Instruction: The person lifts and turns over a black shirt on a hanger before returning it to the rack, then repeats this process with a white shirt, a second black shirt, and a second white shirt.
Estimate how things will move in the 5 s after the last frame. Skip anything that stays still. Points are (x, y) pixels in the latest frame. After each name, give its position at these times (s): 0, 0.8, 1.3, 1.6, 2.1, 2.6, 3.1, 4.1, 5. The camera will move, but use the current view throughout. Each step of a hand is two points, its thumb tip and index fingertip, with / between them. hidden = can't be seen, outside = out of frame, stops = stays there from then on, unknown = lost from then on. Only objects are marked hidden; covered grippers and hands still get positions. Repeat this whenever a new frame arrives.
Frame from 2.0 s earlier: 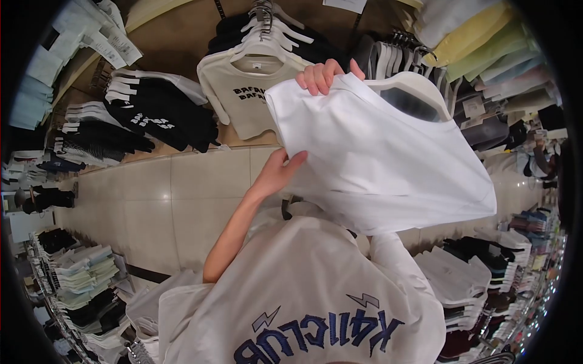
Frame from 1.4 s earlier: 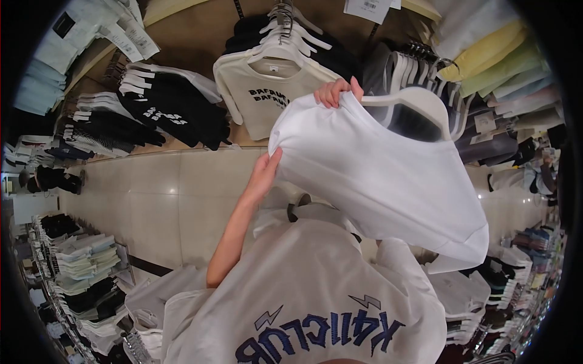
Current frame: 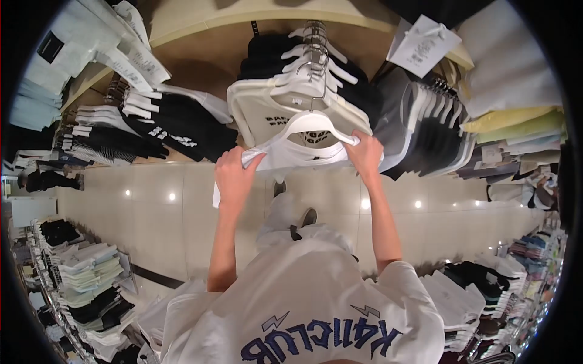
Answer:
white shirt on hanger: (296, 158) (297, 129) (293, 125) (294, 127) (298, 135) (299, 139) (300, 138) (293, 131) (293, 131)
black shirt with white lettering on hanger: (182, 132) (182, 132) (182, 132) (182, 132) (182, 132) (182, 132) (182, 132) (182, 132) (154, 134)
left hand: (262, 155)/(244, 158) (263, 110)/(248, 105) (263, 110)/(247, 104) (263, 111)/(248, 105) (265, 117)/(253, 107) (263, 129)/(251, 105) (255, 131)/(243, 106) (164, 116)/(161, 123) (147, 115)/(154, 125)
right hand: (341, 138)/(353, 139) (337, 114)/(345, 122) (336, 109)/(343, 118) (335, 108)/(341, 116) (336, 118)/(344, 115) (348, 133)/(363, 120) (351, 131)/(365, 116) (303, 204)/(304, 202) (164, 136)/(168, 118)

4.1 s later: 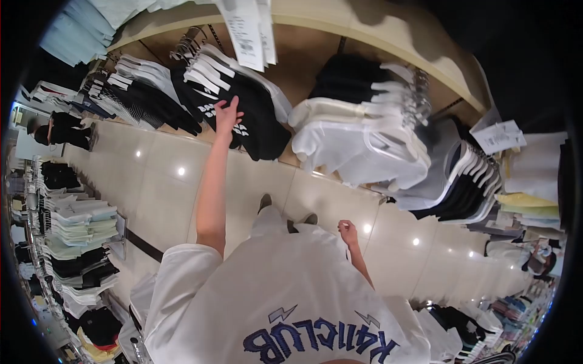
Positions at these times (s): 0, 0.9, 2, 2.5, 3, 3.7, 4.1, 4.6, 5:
black shirt with white lettering on hanger: (239, 116) (200, 108) (209, 128) (222, 122) (258, 133) (226, 124) (210, 124) (221, 147) (191, 150)
left hand: (236, 98)/(226, 102) (220, 90)/(224, 103) (166, 127)/(168, 119) (169, 131)/(174, 127) (179, 125)/(185, 123) (169, 117)/(175, 115) (157, 121)/(166, 122) (158, 117)/(154, 103) (178, 125)/(168, 115)
right hand: (339, 222)/(340, 220) (235, 119)/(248, 103) (314, 133)/(314, 121) (345, 155)/(356, 153) (350, 174)/(364, 175) (349, 174)/(351, 169) (340, 175)/(340, 170) (288, 163)/(288, 154) (262, 158)/(263, 150)

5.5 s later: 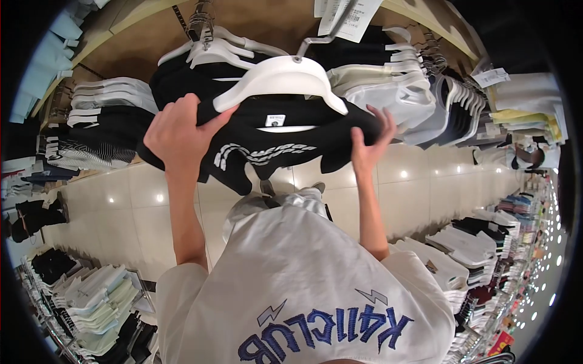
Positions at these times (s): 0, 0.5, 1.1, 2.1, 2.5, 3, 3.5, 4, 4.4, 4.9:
black shirt with white lettering on hanger: (264, 146) (238, 127) (236, 121) (242, 125) (245, 129) (246, 135) (241, 136) (236, 141) (235, 146) (288, 120)
left hand: (233, 105)/(193, 111) (141, 111)/(119, 124) (131, 121)/(111, 135) (152, 119)/(128, 134) (152, 122)/(129, 136) (167, 121)/(141, 134) (173, 119)/(151, 145) (172, 125)/(148, 143) (213, 123)/(181, 128) (217, 123)/(192, 107)
right hand: (346, 126)/(378, 107) (323, 142)/(323, 136) (336, 138)/(336, 139) (321, 129)/(325, 148) (324, 131)/(321, 124) (318, 130)/(324, 134) (312, 124)/(317, 139) (325, 117)/(328, 111) (303, 113)/(311, 97) (389, 97)/(397, 88)

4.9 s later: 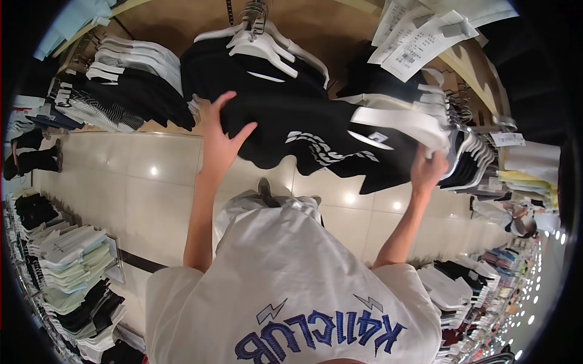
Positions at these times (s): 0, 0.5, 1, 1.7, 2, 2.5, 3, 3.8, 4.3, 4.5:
black shirt with white lettering on hanger: (319, 136) (352, 126) (345, 126) (333, 128) (334, 125) (337, 118) (342, 125) (324, 145) (316, 146) (312, 147)
left hand: (252, 122)/(230, 98) (274, 135)/(265, 118) (256, 130)/(251, 118) (252, 142)/(247, 127) (257, 145)/(248, 118) (219, 141)/(217, 127) (209, 140)/(208, 132) (290, 189)/(282, 188) (297, 173)/(293, 181) (297, 163)/(291, 176)
right hand: (418, 141)/(428, 135) (455, 159)/(461, 156) (450, 155)/(455, 150) (440, 146)/(447, 147) (443, 148)/(451, 144) (458, 156)/(466, 152) (456, 156)/(460, 159) (413, 150)/(422, 149) (398, 145)/(408, 145) (392, 143)/(403, 141)

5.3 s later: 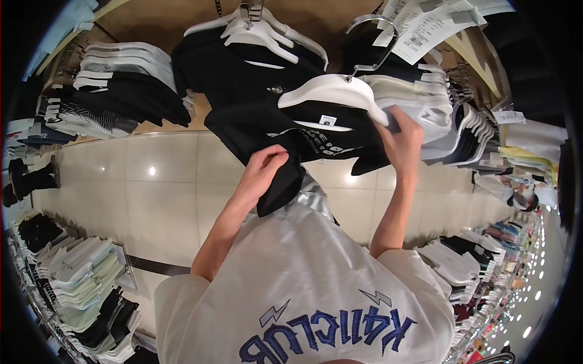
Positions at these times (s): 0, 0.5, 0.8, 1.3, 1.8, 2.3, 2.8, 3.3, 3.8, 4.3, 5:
black shirt with white lettering on hanger: (296, 135) (295, 130) (304, 129) (312, 130) (303, 134) (294, 132) (294, 137) (317, 153) (359, 161) (366, 148) (369, 140)
left hand: (287, 152)/(289, 156) (289, 149)/(287, 156) (285, 140)/(288, 143) (272, 137)/(273, 135) (245, 119)/(232, 95) (231, 109)/(217, 100) (248, 172)/(231, 145) (346, 248)/(363, 206) (287, 130)/(282, 109) (252, 103)/(237, 84) (261, 115)/(260, 113)
right hand: (375, 120)/(386, 115) (372, 117)/(383, 109) (377, 118)/(389, 113) (382, 124)/(392, 119) (366, 126)/(376, 120) (369, 112)/(380, 115) (362, 84)/(359, 97) (361, 62)/(340, 79) (346, 67)/(341, 97) (381, 69)/(370, 104) (428, 78)/(414, 109)

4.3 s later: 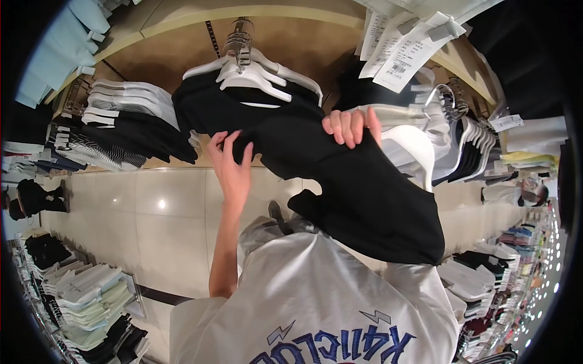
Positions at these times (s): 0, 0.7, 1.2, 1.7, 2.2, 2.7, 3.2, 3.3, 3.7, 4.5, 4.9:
black shirt with white lettering on hanger: (360, 187) (365, 176) (363, 181) (362, 184) (358, 195) (349, 200) (304, 161) (309, 159) (347, 144) (330, 149) (325, 163)
left hand: (251, 147)/(235, 130) (261, 157)/(260, 155) (278, 171)/(282, 163) (263, 170)/(278, 173) (274, 173)/(277, 170) (304, 196)/(319, 197) (234, 195)/(244, 179) (240, 196)/(247, 179) (267, 185)/(267, 175) (242, 171)/(243, 177) (240, 166)/(249, 170)
right hand: (369, 104)/(361, 142) (416, 106)/(405, 141) (427, 108)/(418, 139) (414, 107)/(401, 140) (379, 121)/(376, 148) (385, 109)/(384, 122) (389, 123)/(396, 130) (398, 126)/(403, 132) (447, 137)/(443, 143) (441, 142)/(441, 142) (416, 144)/(421, 135)

